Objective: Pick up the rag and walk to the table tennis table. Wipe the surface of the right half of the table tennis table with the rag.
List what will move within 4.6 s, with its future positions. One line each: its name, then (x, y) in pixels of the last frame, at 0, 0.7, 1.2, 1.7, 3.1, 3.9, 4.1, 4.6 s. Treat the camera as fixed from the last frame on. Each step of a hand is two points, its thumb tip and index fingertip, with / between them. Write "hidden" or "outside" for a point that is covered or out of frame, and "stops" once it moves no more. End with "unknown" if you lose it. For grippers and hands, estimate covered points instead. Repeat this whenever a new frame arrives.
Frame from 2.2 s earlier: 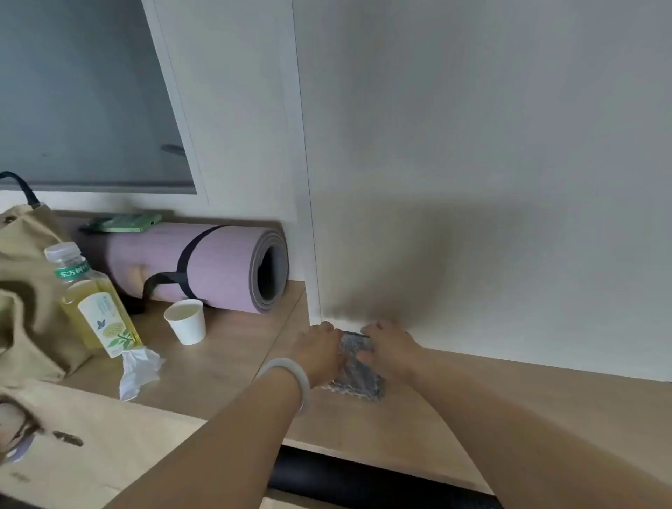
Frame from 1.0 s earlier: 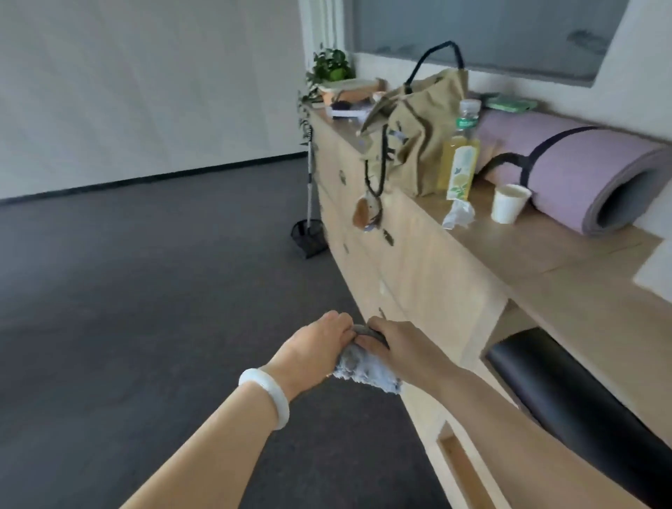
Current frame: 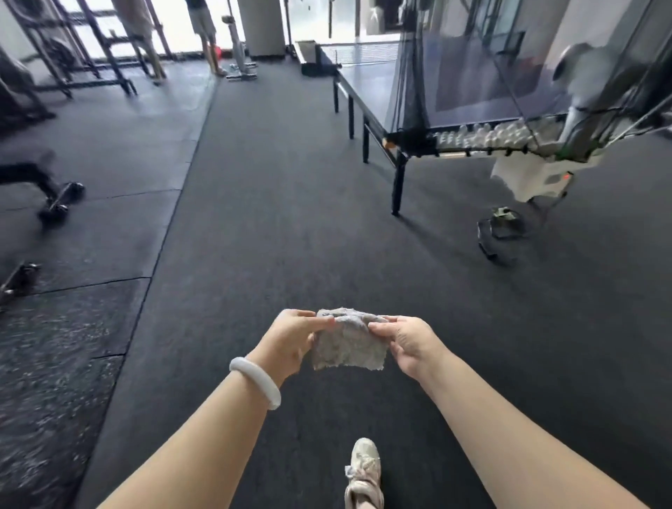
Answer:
gray rag with scalloped edges: (350, 340) (281, 172) (306, 117) (351, 93) (403, 115) (398, 124) (393, 121) (418, 125)
left hand: (341, 324)/(334, 324) (275, 166)/(267, 170) (303, 116)/(301, 116) (339, 85)/(340, 83) (398, 107)/(406, 104) (398, 105)/(406, 108) (398, 104)/(406, 108) (412, 110)/(419, 108)
right hand: (369, 337)/(366, 329) (281, 168)/(281, 164) (309, 117)/(305, 116) (367, 96)/(366, 93) (405, 113)/(410, 109) (403, 120)/(416, 122) (396, 118)/(408, 120) (425, 121)/(438, 120)

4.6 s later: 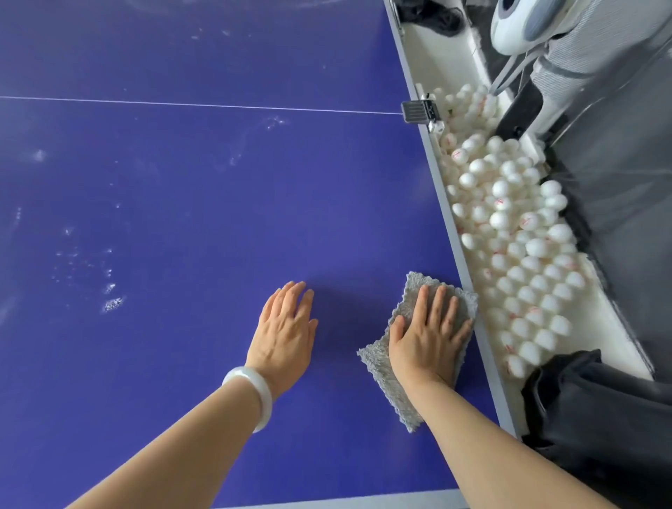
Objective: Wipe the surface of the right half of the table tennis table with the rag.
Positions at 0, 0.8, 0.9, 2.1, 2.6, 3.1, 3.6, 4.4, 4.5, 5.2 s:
gray rag with scalloped edges: (418, 344) (410, 243) (412, 270) (411, 195) (401, 155) (380, 145) (373, 187) (382, 215) (380, 215) (390, 254)
left hand: (306, 326)/(303, 297) (330, 250)/(321, 231) (328, 249)/(321, 231) (311, 195)/(298, 182) (311, 197)/(299, 183) (310, 198)/(299, 183) (302, 199)/(298, 180) (304, 197)/(298, 176) (301, 203)/(298, 184) (289, 240)/(286, 219)
right hand: (402, 317)/(429, 286) (390, 225)/(398, 199) (388, 252)/(396, 224) (393, 178)/(399, 160) (384, 138)/(393, 121) (364, 129)/(373, 111) (356, 171)/(365, 152) (364, 199)/(373, 177) (364, 201)/(372, 177) (373, 254)/(358, 225)

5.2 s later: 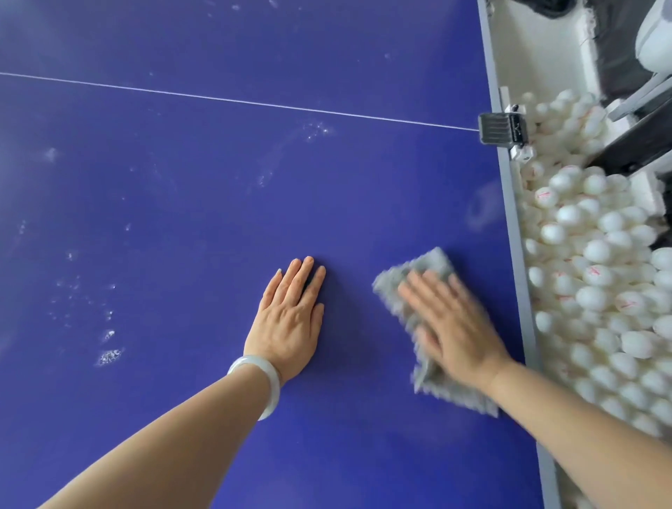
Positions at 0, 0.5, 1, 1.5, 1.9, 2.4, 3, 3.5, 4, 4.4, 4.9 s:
gray rag with scalloped edges: (440, 332) (478, 314) (468, 314) (463, 407) (385, 380) (420, 508) outside outside (285, 503) (193, 506) (177, 364)
left hand: (317, 302)/(317, 268) (318, 304)/(316, 269) (318, 302)/(317, 268) (312, 300)/(316, 267) (299, 370)/(306, 333) (273, 418)/(284, 366) (272, 422)/(284, 367) (275, 414)/(283, 367) (186, 411)/(211, 376) (193, 455)/(222, 439) (208, 331)/(203, 288)
right hand: (418, 326)/(404, 285) (457, 294)/(462, 260) (450, 295)/(456, 259) (446, 381)/(456, 341) (361, 359)/(388, 321) (405, 484)/(410, 430) outside/(506, 488) outside/(399, 489) (257, 474)/(308, 426) (313, 382)/(326, 342) (332, 310)/(357, 282)

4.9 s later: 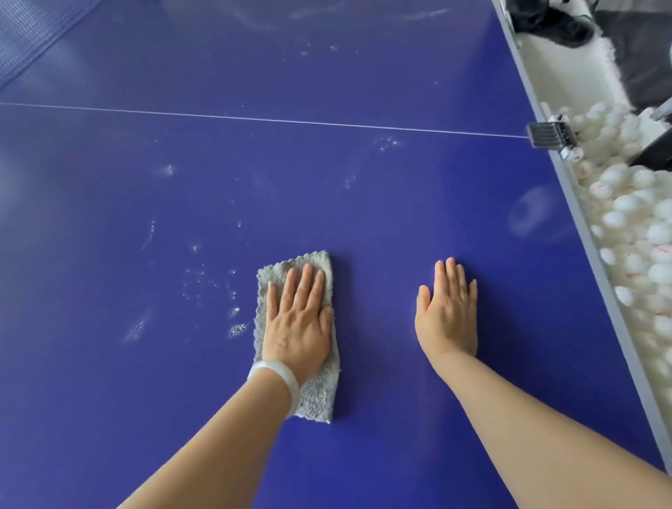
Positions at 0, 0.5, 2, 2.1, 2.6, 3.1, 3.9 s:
gray rag with scalloped edges: (297, 334) (321, 282) (346, 207) (352, 213) (373, 195) (365, 161) (322, 202)
left hand: (323, 305)/(316, 268) (348, 260)/(351, 229) (373, 185)/(375, 162) (379, 193)/(375, 166) (405, 182)/(411, 160) (389, 139)/(389, 121) (345, 180)/(339, 155)
right hand: (427, 287)/(445, 263) (424, 287)/(443, 263) (449, 195)/(474, 178) stops

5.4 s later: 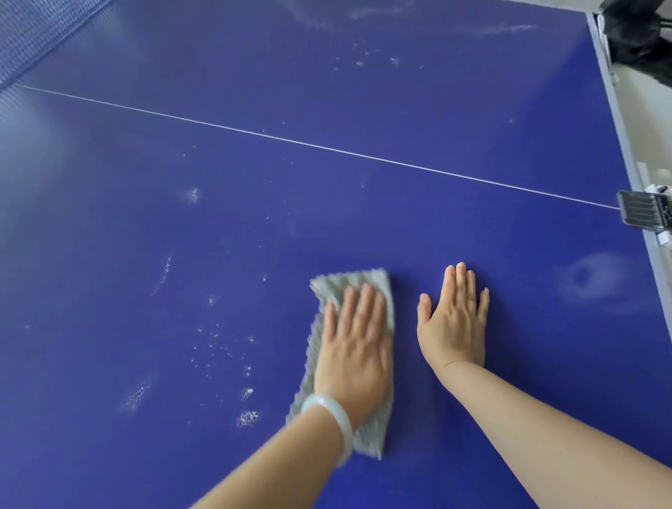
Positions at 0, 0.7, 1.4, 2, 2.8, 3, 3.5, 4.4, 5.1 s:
gray rag with scalloped edges: (349, 362) (323, 351) (285, 393) (266, 435) (228, 463) (229, 470) (136, 505) (117, 505) outside
left hand: (382, 335)/(376, 294) (355, 326)/(349, 285) (322, 376)/(315, 331) (305, 415)/(288, 366) (263, 444)/(259, 389) (270, 461)/(269, 403) (168, 498)/(181, 435) (152, 497)/(163, 434) outside/(1, 482)
right hand: (428, 296)/(456, 270) (389, 388)/(400, 348) (388, 391)/(399, 353) (378, 391)/(400, 351) (338, 472)/(352, 422) (332, 468)/(351, 417) (332, 459)/(353, 415) (239, 479)/(261, 427) (219, 486)/(247, 435)

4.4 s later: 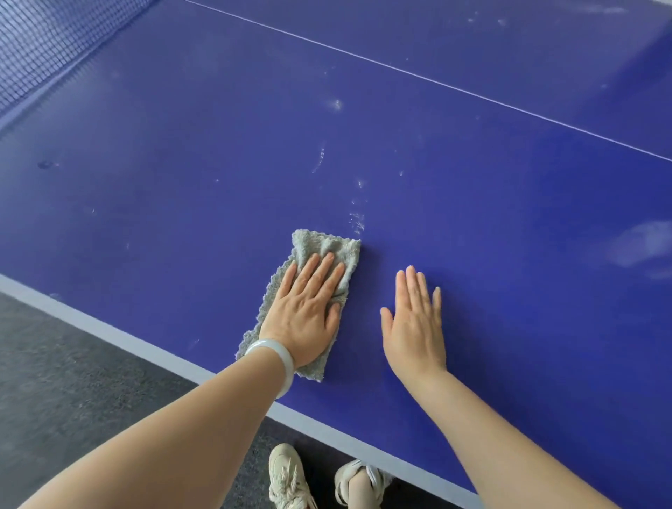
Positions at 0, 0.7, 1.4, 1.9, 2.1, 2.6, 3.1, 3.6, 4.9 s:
gray rag with scalloped edges: (307, 304) (199, 322) (234, 317) (298, 252) (297, 252) (296, 253) (353, 221) (366, 235) (348, 156)
left hand: (335, 301)/(339, 264) (229, 313)/(225, 274) (271, 307)/(258, 269) (323, 253)/(329, 222) (323, 253)/(331, 221) (323, 255)/(326, 236) (376, 228)/(399, 213) (400, 246)/(421, 226) (371, 159)/(382, 138)
right hand: (389, 307)/(409, 272) (373, 310)/(395, 279) (372, 309)/(395, 279) (368, 308)/(393, 279) (370, 309)/(390, 281) (429, 219)/(448, 202) (428, 220)/(447, 203) (429, 206)/(446, 200) (470, 170)/(492, 159)

